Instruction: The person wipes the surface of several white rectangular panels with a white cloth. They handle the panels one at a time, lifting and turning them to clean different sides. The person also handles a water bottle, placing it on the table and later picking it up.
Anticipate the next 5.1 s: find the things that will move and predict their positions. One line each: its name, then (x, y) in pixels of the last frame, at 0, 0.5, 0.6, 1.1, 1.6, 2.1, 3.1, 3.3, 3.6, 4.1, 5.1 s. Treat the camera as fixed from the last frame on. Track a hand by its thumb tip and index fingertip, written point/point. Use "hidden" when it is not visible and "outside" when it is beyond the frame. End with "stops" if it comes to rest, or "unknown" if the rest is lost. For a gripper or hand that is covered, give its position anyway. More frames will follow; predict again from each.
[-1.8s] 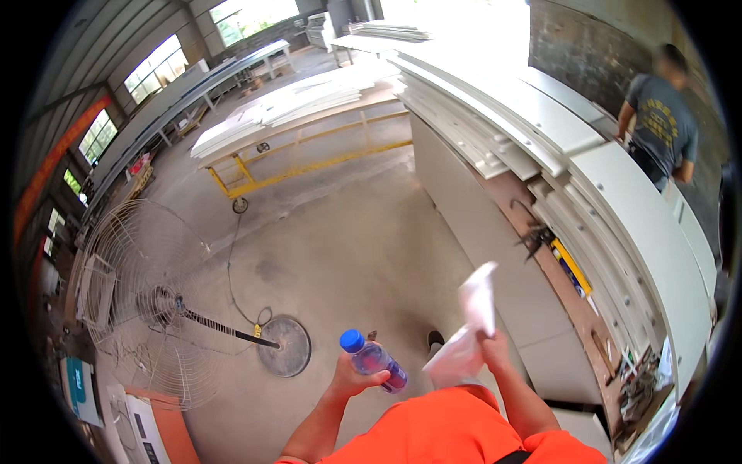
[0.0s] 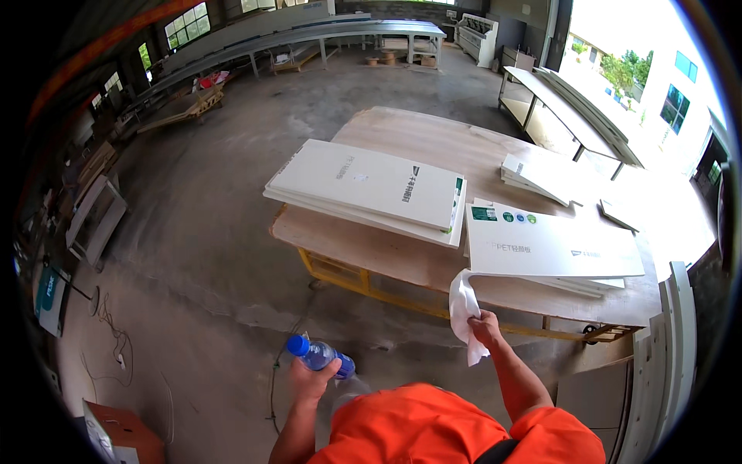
plastic water bottle: (322, 357) (296, 215) (298, 201) (318, 195) (321, 225) (323, 231) (323, 229) (323, 229) (323, 229) (323, 229) (317, 237)
blue bottle cap: (298, 345) (281, 189) (284, 174) (315, 174) (318, 212) (320, 219) (319, 217) stops
white cloth: (466, 313) (405, 280) (392, 270) (389, 273) (368, 275) (353, 300) (351, 309) (337, 282) (341, 258) (339, 284) (328, 243)
left hand: (339, 363)/(322, 351) (307, 230)/(300, 220) (309, 216)/(302, 207) (324, 215)/(327, 204) (325, 246)/(330, 227) (327, 251)/(331, 226) (357, 273)/(364, 266) (322, 293)/(345, 285) (335, 258)/(345, 269) (308, 258)/(310, 265) (319, 241)/(324, 228)
right hand: (470, 322)/(465, 318) (407, 287)/(405, 286) (394, 274)/(393, 274) (389, 276)/(390, 276) (352, 289)/(355, 289) (339, 309)/(342, 308) (336, 322)/(343, 328) (333, 298)/(346, 294) (332, 252)/(359, 250) (347, 278)/(351, 276) (308, 226)/(320, 231)

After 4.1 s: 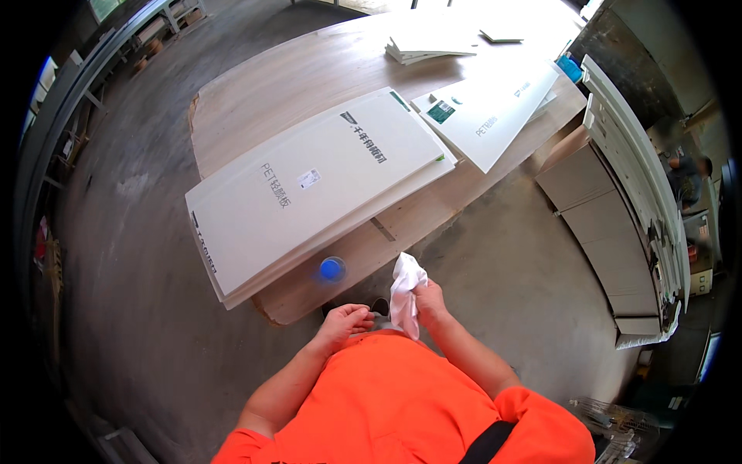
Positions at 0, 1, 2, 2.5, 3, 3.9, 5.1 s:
plastic water bottle: (333, 270) (337, 282) (259, 365) (246, 330) (280, 286) (377, 171) (318, 279)
blue bottle cap: (330, 269) (328, 276) (243, 365) (228, 331) (261, 284) (369, 155) (314, 279)
white cloth: (406, 292) (394, 283) (202, 323) (523, 178) (390, 123) (461, 100) (388, 241)
left hand: (365, 310)/(369, 310) (345, 283)/(335, 266) (278, 368)/(257, 353) (275, 325)/(256, 305) (332, 248)/(324, 220) (380, 215)/(359, 184) (341, 289)/(309, 271)
right hand: (407, 280)/(404, 275) (331, 288)/(351, 278) (208, 341)/(198, 337) (536, 211)/(537, 215) (379, 152)/(376, 146) (470, 123)/(468, 121) (416, 205)/(404, 213)

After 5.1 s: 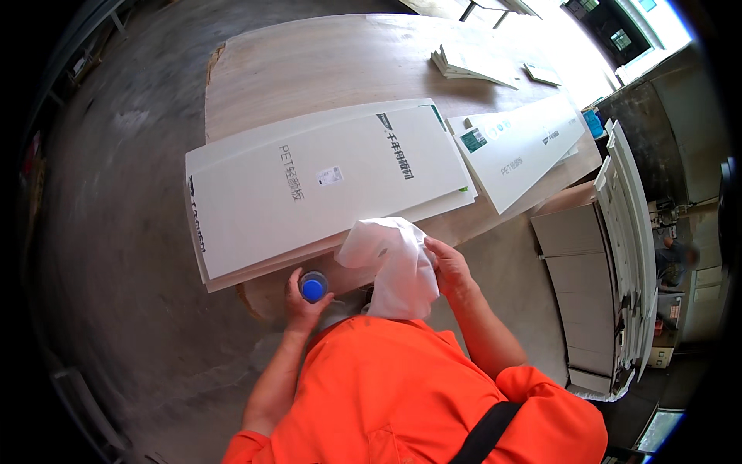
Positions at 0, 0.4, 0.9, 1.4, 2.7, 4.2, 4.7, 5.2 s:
white cloth: (392, 262) (447, 264) (517, 267) (442, 280) (430, 301) (462, 243) (489, 314) (464, 273)
left hand: (329, 295)/(300, 270) (366, 307)/(363, 303) (479, 264)/(486, 250) (399, 256)/(415, 250) (407, 326)/(409, 313) (424, 252)/(435, 236) (453, 270)/(457, 248) (381, 249)/(433, 235)
right hand: (430, 234)/(414, 238) (488, 239)/(476, 235) (569, 284)/(551, 273) (487, 273)/(480, 267) (474, 283)/(469, 277) (497, 232)/(488, 223) (537, 283)/(538, 296) (518, 258)/(515, 256)

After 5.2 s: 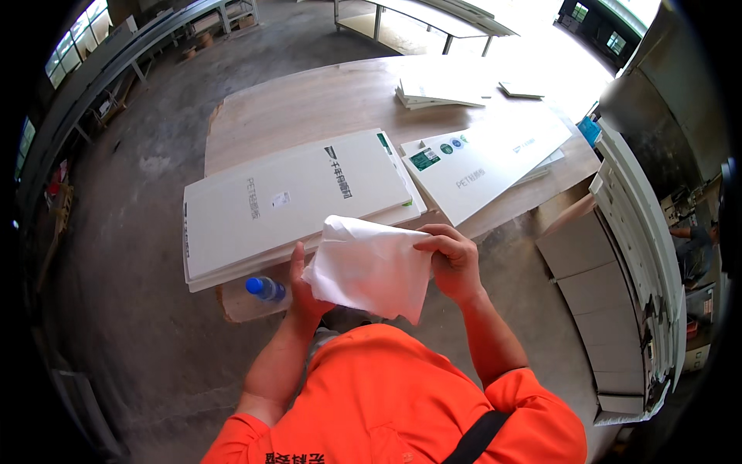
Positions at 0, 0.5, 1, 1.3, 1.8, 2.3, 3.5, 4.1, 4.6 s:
plastic water bottle: (268, 290) (268, 290) (268, 290) (268, 290) (268, 290) (268, 290) hidden (314, 287) (325, 286)
white cloth: (369, 267) (372, 289) (377, 283) (364, 313) (356, 304) (338, 306) (290, 276) (325, 287) (346, 290)
left hand: (292, 244)/(346, 236) (348, 280)/(351, 259) (347, 280)/(358, 270) (327, 282)/(337, 273) (352, 302)/(348, 288) (309, 320)/(311, 317) (302, 292)/(297, 281) (329, 312)/(327, 289) (330, 308)/(329, 289)
right hand: (431, 251)/(418, 246) (426, 284)/(412, 264) (394, 276)/(388, 269) (406, 301)/(393, 301) (375, 331)/(365, 281) (331, 315)/(330, 304) (289, 296)/(286, 287) (326, 294)/(327, 283) (354, 289)/(352, 281)

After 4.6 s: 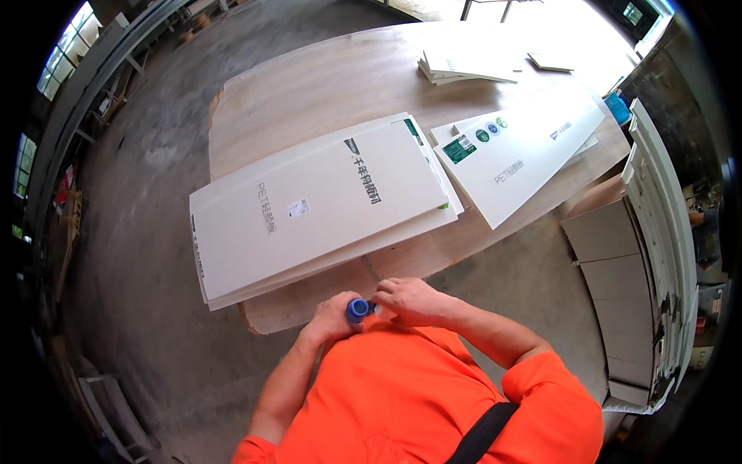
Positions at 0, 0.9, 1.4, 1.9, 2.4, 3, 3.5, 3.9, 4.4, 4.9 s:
plastic water bottle: (358, 311) (325, 308) (316, 357) (392, 351) (462, 376) (446, 393) (439, 322) (471, 226) (434, 103) (430, 104)
blue bottle cap: (280, 311) (280, 311) (280, 311) (280, 311) (280, 311) (365, 317) (327, 332) (281, 347) (293, 312) (246, 282)
white cloth: (380, 309) (326, 292) (314, 337) (431, 349) (481, 379) (467, 394) (469, 331) (508, 226) (442, 85) (403, 104)
left hand: (362, 323)/(360, 302) (341, 315)/(327, 294) (327, 361)/(309, 337) (298, 364)/(290, 355) (361, 329)/(356, 328) (370, 322)/(366, 317) (304, 368)/(302, 366) (278, 340)/(277, 337) (285, 299)/(290, 303) (255, 273)/(246, 268)
right hand: (388, 307)/(386, 298) (322, 311)/(317, 278) (307, 335)/(323, 337) (438, 342)/(429, 345) (487, 376)/(485, 381) (472, 393)/(469, 398) (485, 324)/(475, 320) (521, 207)/(519, 220) (440, 85)/(447, 88) (401, 106)/(408, 97)

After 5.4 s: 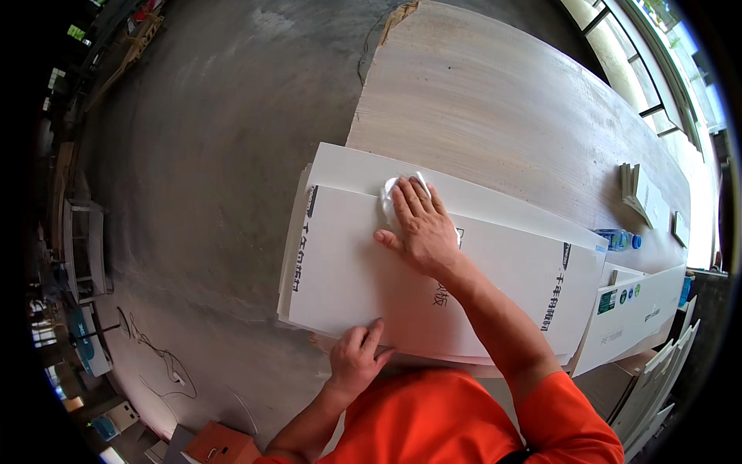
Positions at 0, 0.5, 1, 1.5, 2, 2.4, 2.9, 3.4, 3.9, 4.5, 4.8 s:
blue bottle cap: (337, 349) (292, 374) (273, 306) hidden hidden hidden hidden (275, 358) stops
white cloth: (402, 195) (326, 315) (575, 321) (528, 380) (616, 374) (612, 271) (536, 233) (279, 261) (296, 335) (506, 322) (566, 235)
white rectangular panel: (458, 282) (458, 282) (467, 280) (443, 304) (512, 342) (481, 279) (419, 296) (425, 301) (433, 308) (449, 296) (458, 293)
left hand: (391, 350)/(381, 321) (322, 355)/(317, 352) (285, 287)/(277, 285) (255, 278)/(259, 286) (178, 203)/(203, 191) (250, 177)/(254, 192) (267, 323)/(273, 337) (263, 329)/(289, 342) (246, 321)/(286, 340) (271, 328)/(277, 332) (262, 325)/(268, 329)
right hand: (379, 232)/(402, 184) (311, 343)/(301, 312) (565, 327)/(579, 323) (538, 370)/(536, 367) (639, 355)/(619, 359) (636, 243)/(618, 260) (511, 247)/(543, 221) (254, 309)/(259, 258) (281, 368)/(283, 331) (473, 335)/(513, 316) (536, 249)/(568, 232)

